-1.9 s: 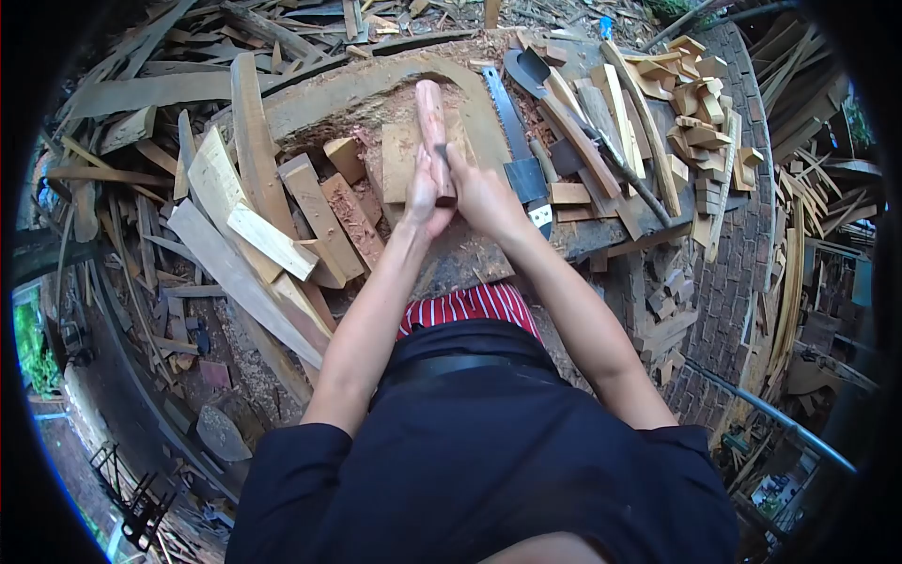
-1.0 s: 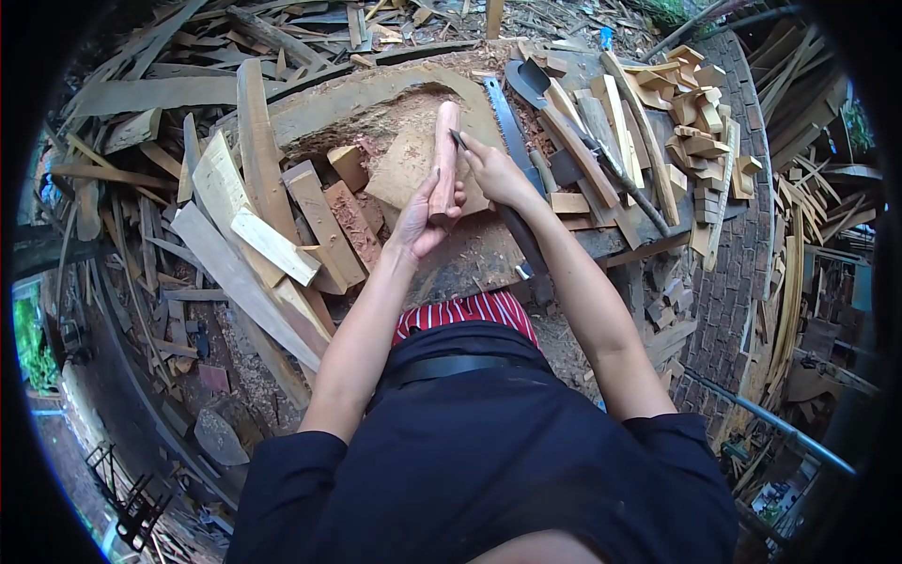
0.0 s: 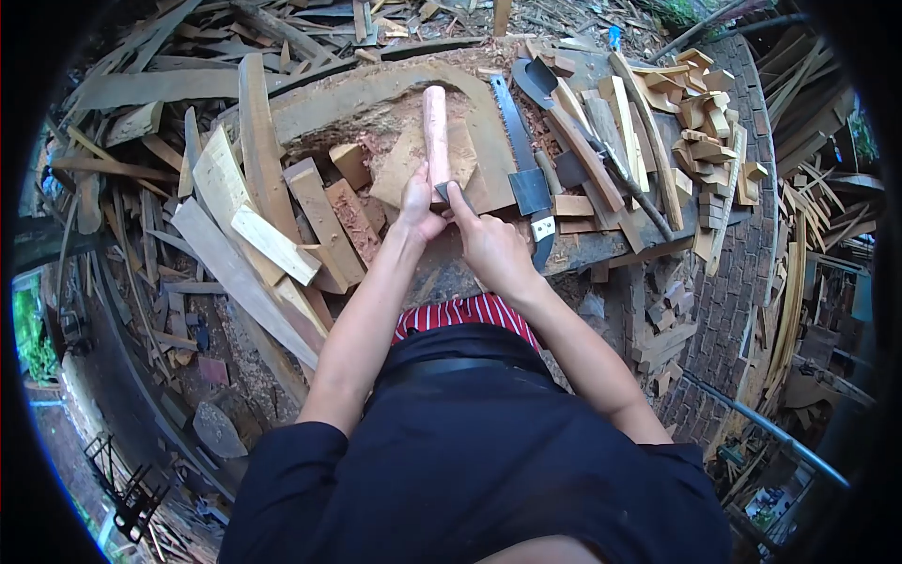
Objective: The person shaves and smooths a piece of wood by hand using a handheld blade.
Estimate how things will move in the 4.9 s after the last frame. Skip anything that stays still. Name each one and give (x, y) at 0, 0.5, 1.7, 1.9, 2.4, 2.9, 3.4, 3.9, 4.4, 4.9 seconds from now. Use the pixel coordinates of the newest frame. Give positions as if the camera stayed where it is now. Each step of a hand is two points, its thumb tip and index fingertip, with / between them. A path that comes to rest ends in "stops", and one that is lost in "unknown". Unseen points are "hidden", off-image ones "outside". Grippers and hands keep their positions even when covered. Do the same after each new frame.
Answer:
carving knife with long dark handle: (486, 247) (491, 243) (473, 226) (478, 201) (481, 209) (476, 215) (485, 182) (472, 191) (483, 176) (482, 191)
left hand: (423, 160)/(450, 168) (433, 157)/(457, 166) (419, 162)/(444, 171) (419, 163)/(441, 174) (426, 162)/(432, 145) (423, 163)/(434, 149) (414, 161)/(440, 170) (430, 158)/(423, 144) stops
right hand: (472, 228)/(460, 188) (471, 217)/(466, 184) (455, 203)/(445, 166) (453, 183)/(450, 139) (465, 184)/(452, 144) (461, 189)/(445, 146) (458, 142)/(453, 122) (455, 165)/(443, 134) (466, 151)/(456, 119) (468, 164)/(452, 133)

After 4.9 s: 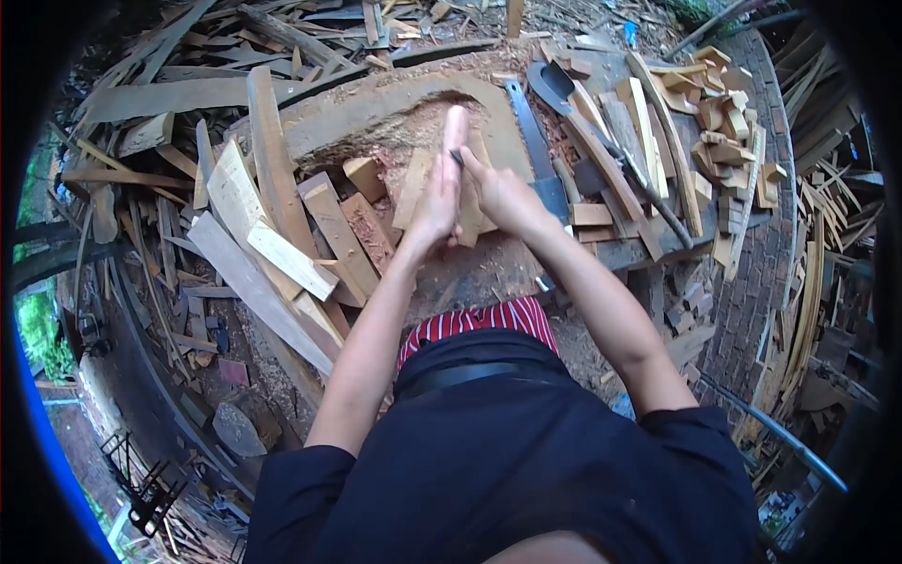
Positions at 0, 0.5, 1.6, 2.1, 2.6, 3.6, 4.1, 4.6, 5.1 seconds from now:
pinkish rounded wooden stick: (451, 166) (450, 158) (448, 163) (449, 159) (449, 156) (448, 158) (445, 160) (442, 195) (440, 193)
carving knife with long dark handle: (498, 209) (491, 211) (492, 187) (490, 179) (483, 182) (479, 175) (497, 167) (507, 228) (493, 231)
left hand: (452, 177)/(436, 162) (448, 161)/(434, 146) (446, 164)/(432, 148) (448, 165)/(432, 151) (447, 164)/(433, 144) (449, 158)/(439, 149) (442, 172)/(433, 151) (435, 205)/(444, 196) (431, 204)/(433, 191)
right hand: (483, 181)/(465, 149) (470, 183)/(462, 152) (472, 153)/(462, 119) (474, 149)/(465, 116) (469, 149)/(461, 113) (462, 138)/(460, 121) (481, 121)/(479, 106) (480, 187)/(471, 161) (465, 196)/(454, 159)

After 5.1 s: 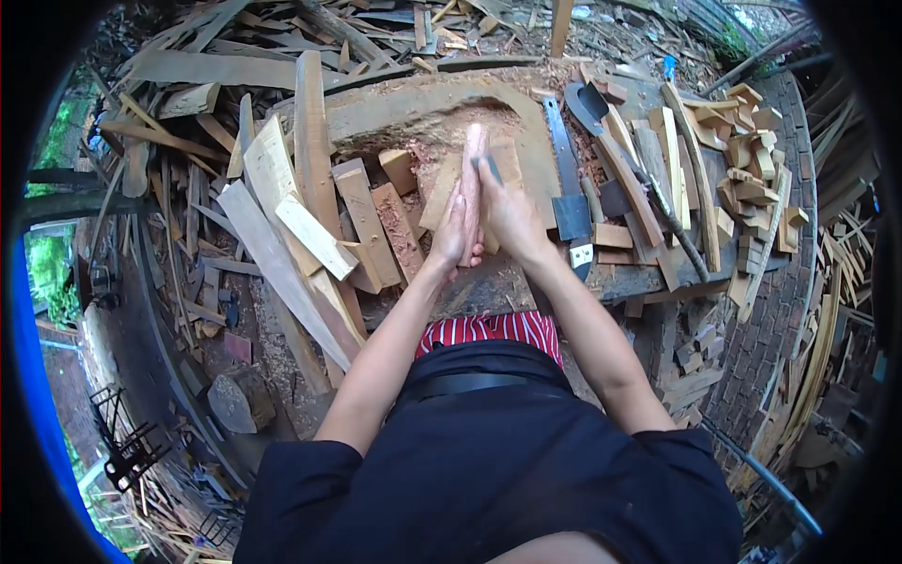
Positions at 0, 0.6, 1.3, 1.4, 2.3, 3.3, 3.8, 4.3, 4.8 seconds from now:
carving knife with long dark handle: (516, 233) (512, 245) (517, 228) (513, 240) (521, 194) (513, 236) (522, 199) (518, 234) (522, 187)
left hand: (459, 200)/(463, 189) (458, 188)/(474, 181) (460, 196)/(462, 182) (460, 194)/(464, 178) (466, 194)/(465, 183) (476, 198)/(470, 179) stops
right hand: (493, 195)/(487, 159) (478, 228)/(472, 180) (492, 200)/(483, 160) (488, 221)/(474, 180) (496, 153)/(496, 123) (489, 205)/(484, 170) (494, 164)/(492, 128) (493, 202)/(487, 166) (494, 147)/(490, 117)

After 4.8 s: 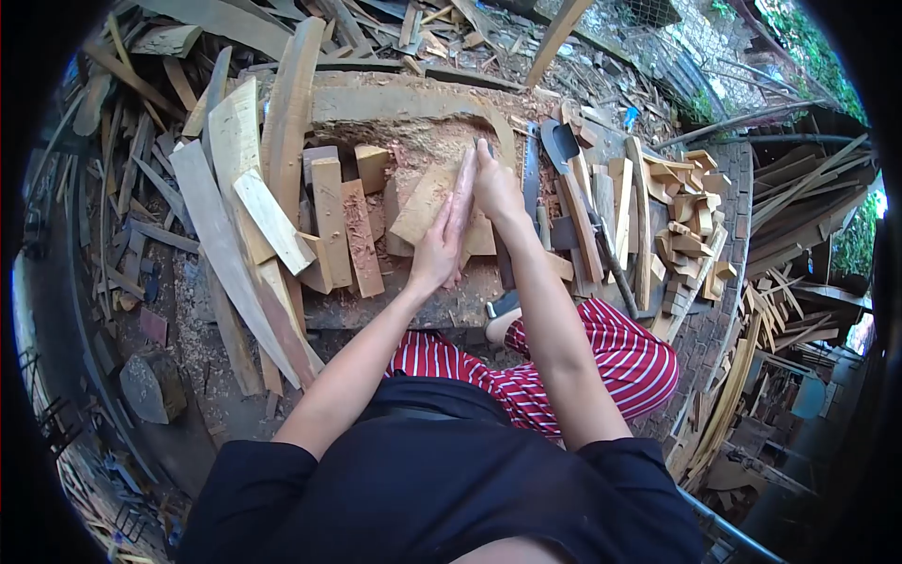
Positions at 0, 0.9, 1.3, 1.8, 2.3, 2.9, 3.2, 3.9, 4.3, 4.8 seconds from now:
pinkish rounded wooden stick: (459, 211) (460, 211) (460, 210) (460, 212) (460, 211) (472, 217) (467, 202) (455, 233) (466, 206) (456, 194)
carving knife with long dark handle: (498, 211) (491, 240) (482, 268) (488, 250) (500, 211) (497, 273) (491, 256) (536, 237) (535, 274) (499, 281)
left hand: (460, 219)/(451, 195) (457, 214)/(449, 190) (455, 212)/(448, 185) (458, 215)/(452, 196) (458, 219)/(451, 200) (460, 223)/(470, 214) (457, 219)/(467, 207) (427, 214)/(450, 228) (379, 171)/(445, 194) (445, 196)/(466, 209)
right hand: (480, 168)/(483, 138) (473, 199)/(478, 166) (466, 223)/(476, 187) (472, 204)/(478, 172) (485, 167)/(488, 149) (481, 234)/(484, 201) (479, 216)/(484, 185) (509, 176)/(540, 153) (529, 218)/(527, 229) (485, 229)/(496, 220)

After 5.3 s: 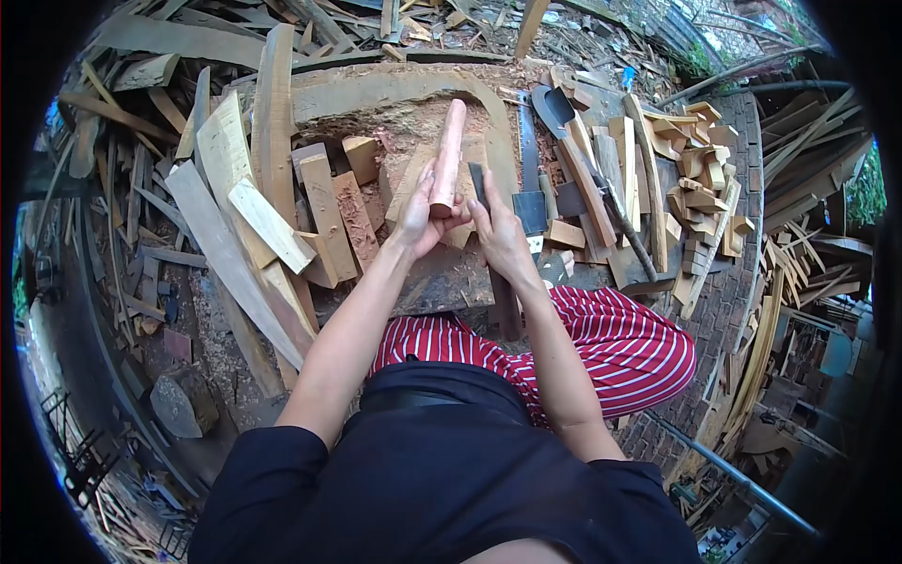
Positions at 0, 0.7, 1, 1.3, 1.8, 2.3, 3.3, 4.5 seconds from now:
carving knife with long dark handle: (495, 250) (483, 236) (483, 226) (478, 208) (481, 235) (482, 219) (486, 197) (487, 216)
right hand: (473, 203)/(490, 175) (461, 191)/(460, 164) (462, 187)/(459, 154) (461, 163)/(461, 135) (457, 191)/(453, 154) (463, 185)/(456, 148) (466, 156)/(462, 127) (467, 174)/(460, 139)

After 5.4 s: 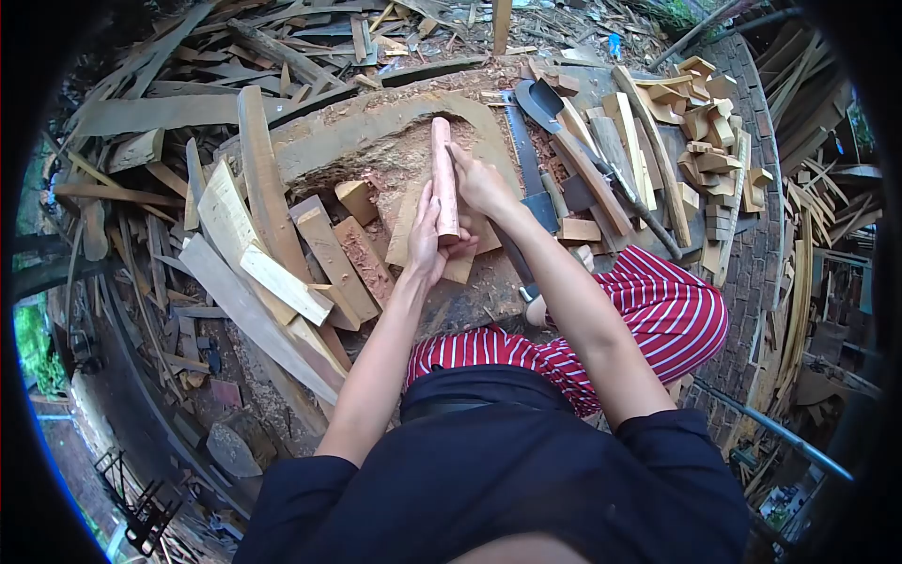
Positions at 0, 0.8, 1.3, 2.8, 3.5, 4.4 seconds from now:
pinkish rounded wooden stick: (444, 179) (448, 180) (447, 179) (440, 178) (440, 178) (445, 219)
carving knife with long dark handle: (490, 214) (500, 251) (496, 230) (481, 193) (477, 179) (491, 228)
left hand: (432, 198)/(433, 180) (431, 194)/(429, 175) (437, 192)/(439, 178) (422, 197)/(443, 193) (422, 198)/(433, 186) (446, 239)/(430, 208)
right hand: (459, 168)/(454, 146) (454, 210)/(449, 172) (456, 192)/(450, 156) (452, 150)/(449, 127) (453, 140)/(449, 122) (468, 179)/(467, 158)

